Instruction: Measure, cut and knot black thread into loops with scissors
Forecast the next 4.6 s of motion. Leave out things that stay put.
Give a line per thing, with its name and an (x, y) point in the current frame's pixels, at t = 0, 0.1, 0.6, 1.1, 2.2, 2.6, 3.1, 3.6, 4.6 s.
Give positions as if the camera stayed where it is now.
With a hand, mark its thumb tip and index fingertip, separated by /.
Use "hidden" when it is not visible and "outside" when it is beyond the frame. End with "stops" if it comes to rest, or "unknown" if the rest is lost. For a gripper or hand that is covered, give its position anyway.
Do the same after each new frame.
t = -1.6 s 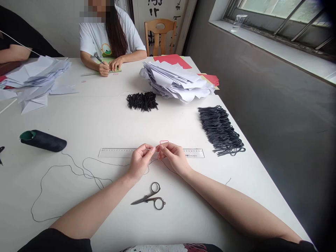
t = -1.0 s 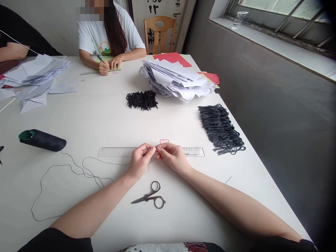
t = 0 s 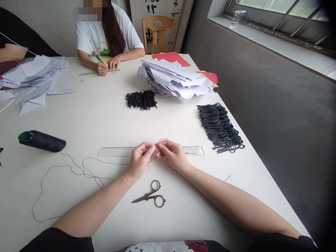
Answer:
long black thread: (97, 159) (97, 159) (97, 159) (97, 159) (97, 160) (97, 160) (97, 160) (97, 159) (106, 163)
right hand: (159, 145)/(156, 147) (159, 144)/(157, 147) (160, 144)/(158, 147) (159, 144)/(157, 147) (158, 146)/(157, 150) (158, 145)/(158, 148) (159, 144)/(158, 147) (156, 148)/(152, 150) (188, 117)/(191, 123)

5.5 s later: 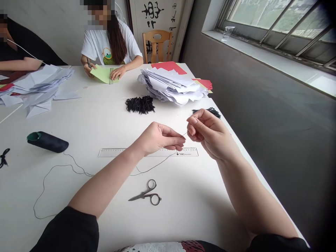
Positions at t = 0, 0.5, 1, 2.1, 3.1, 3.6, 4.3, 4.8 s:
long black thread: (141, 172) (139, 161) (136, 161) (137, 164) stops
left hand: (188, 141)/(187, 141) (162, 144)/(159, 149) (157, 143)/(155, 148) (157, 149)/(155, 152) (168, 149)/(166, 153) (164, 149)/(162, 154) (161, 149)/(159, 152) (158, 144)/(156, 148)
right hand: (191, 116)/(194, 124) (211, 101)/(213, 108) (175, 132)/(173, 130) (187, 116)/(189, 120) (188, 121)/(186, 124) (192, 118)/(192, 120) (191, 117)/(191, 118) (156, 194)/(154, 197)

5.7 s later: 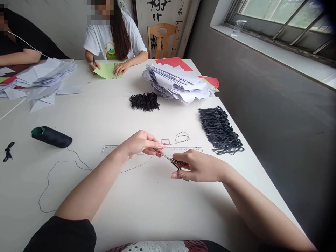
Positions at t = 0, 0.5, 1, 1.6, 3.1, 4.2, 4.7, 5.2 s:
small metal scissors: (175, 163) (174, 162) (174, 161) (171, 166) (156, 160) stops
long black thread: (142, 164) (141, 164) (142, 165) (142, 165) (134, 168) (111, 148) (87, 150) (101, 136)
short piece of black thread: hidden hidden hidden (182, 138) (184, 137) hidden hidden (252, 196)
left hand: (166, 146)/(163, 150) (165, 145)/(163, 150) (165, 145)/(162, 150) (166, 144)/(164, 148) (168, 138)/(168, 137) (107, 110)/(108, 107) (62, 112)/(64, 104) (100, 105)/(99, 101)
right hand: (171, 177)/(185, 170) (169, 173)/(184, 171) (170, 172)/(184, 171) (178, 173)/(176, 171) (169, 146)/(169, 150) unknown

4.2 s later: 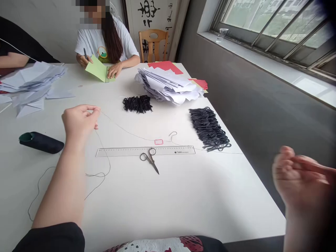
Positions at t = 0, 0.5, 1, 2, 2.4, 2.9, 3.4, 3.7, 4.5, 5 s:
long black thread: (105, 150) (81, 154) (94, 139) (126, 160) (127, 160) (128, 160) (120, 159) (96, 163) (100, 162) (104, 161)
left hand: (99, 114)/(100, 110) (53, 117)/(56, 109) (92, 109)/(92, 105) (143, 120)/(148, 124) (136, 115)/(146, 124) (141, 117)/(149, 129) (141, 122)/(140, 125) (155, 137)/(154, 136) (154, 129)/(154, 139) (155, 136)/(158, 143)

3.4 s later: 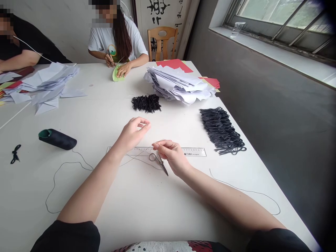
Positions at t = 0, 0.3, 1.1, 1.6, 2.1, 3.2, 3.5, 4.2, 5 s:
long black thread: (131, 159) (108, 162) (112, 161) (115, 160) (116, 159) (118, 157) stops
left hand: (153, 122)/(151, 125) (167, 138)/(166, 137) (165, 130)/(165, 140) (166, 137)/(168, 144) (169, 143)/(170, 149) (168, 142)/(168, 150) (168, 142)/(168, 149) (166, 138)/(164, 142) (165, 138)/(163, 142)
right hand: (154, 144)/(155, 148) (164, 135)/(162, 137) (166, 132)/(163, 135) (169, 137)/(165, 138) (169, 137)/(167, 141) (168, 138)/(166, 143) (169, 137)/(169, 143) (170, 137)/(167, 141) (172, 136)/(167, 139)

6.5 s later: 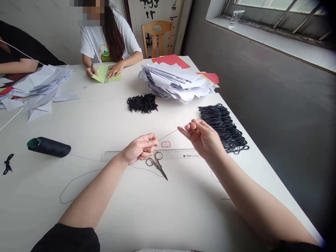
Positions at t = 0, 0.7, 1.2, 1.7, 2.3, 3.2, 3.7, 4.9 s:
long black thread: (158, 141) (157, 139) (156, 145) (159, 149) (163, 149) (166, 140) (170, 143) (163, 150)
left hand: (159, 141)/(153, 146) (153, 140)/(144, 145) (156, 142)/(148, 148) (161, 148)/(154, 153) (157, 145)/(158, 139) (150, 156)/(148, 161) (160, 143)/(162, 139) (161, 148)/(159, 151)
right hand: (192, 119)/(196, 124) (210, 112)/(210, 114) (170, 138)/(165, 134) (162, 149)/(162, 151) (175, 143)/(174, 146) (201, 121)/(198, 126) (185, 138)/(177, 140) (175, 145)/(175, 145)

